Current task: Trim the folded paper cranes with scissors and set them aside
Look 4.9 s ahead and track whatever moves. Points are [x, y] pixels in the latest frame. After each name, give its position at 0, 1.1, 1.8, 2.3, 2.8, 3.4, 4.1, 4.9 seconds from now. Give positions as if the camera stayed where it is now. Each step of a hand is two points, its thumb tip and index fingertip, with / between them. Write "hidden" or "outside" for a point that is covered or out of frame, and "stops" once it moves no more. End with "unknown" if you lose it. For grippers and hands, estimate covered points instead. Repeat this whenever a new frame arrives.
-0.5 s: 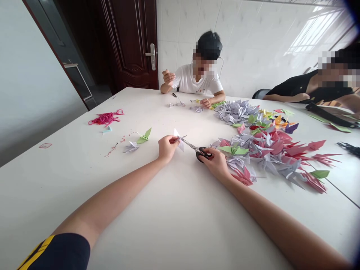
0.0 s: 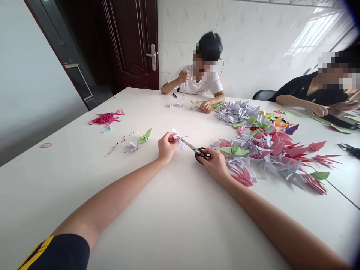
left hand: [179, 142]/[177, 136] [176, 139]/[177, 133] [173, 137]/[173, 134] [170, 138]/[176, 135] [171, 141]/[178, 136] [170, 140]/[178, 136] [172, 140]/[178, 136] [176, 136]/[174, 138]

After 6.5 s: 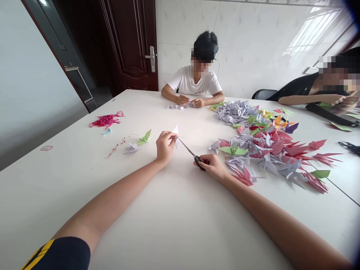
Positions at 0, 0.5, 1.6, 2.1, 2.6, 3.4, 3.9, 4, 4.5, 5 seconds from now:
black-handled scissors: [194, 155] [195, 155] [198, 153] [201, 151] stops
right hand: [195, 162]/[205, 168] [195, 161]/[201, 169] [204, 158]/[201, 153] [207, 156]/[206, 151] stops

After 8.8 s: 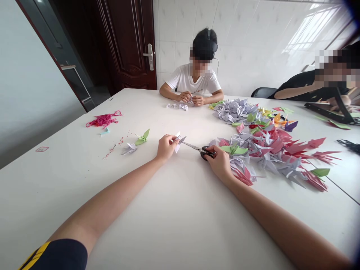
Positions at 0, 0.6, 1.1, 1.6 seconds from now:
pale lavender paper crane: [178, 141] [178, 138] [178, 140] [131, 126]
left hand: [178, 140]/[179, 141] [177, 139]/[178, 138] [178, 140]/[179, 141] [159, 133]/[153, 126]

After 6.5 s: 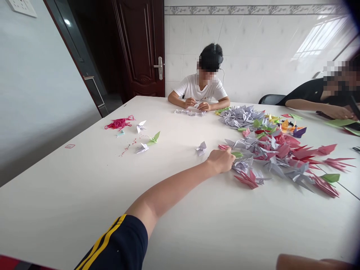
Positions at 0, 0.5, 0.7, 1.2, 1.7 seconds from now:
black-handled scissors: hidden hidden [214, 155] [192, 148] [190, 148]
green paper crane: [236, 155] [227, 152] [212, 148] [204, 149] [204, 149]
left hand: [233, 163]/[231, 162] [224, 160]/[223, 161] [211, 156]/[210, 157] [199, 143]/[199, 146] [190, 130]/[193, 142]

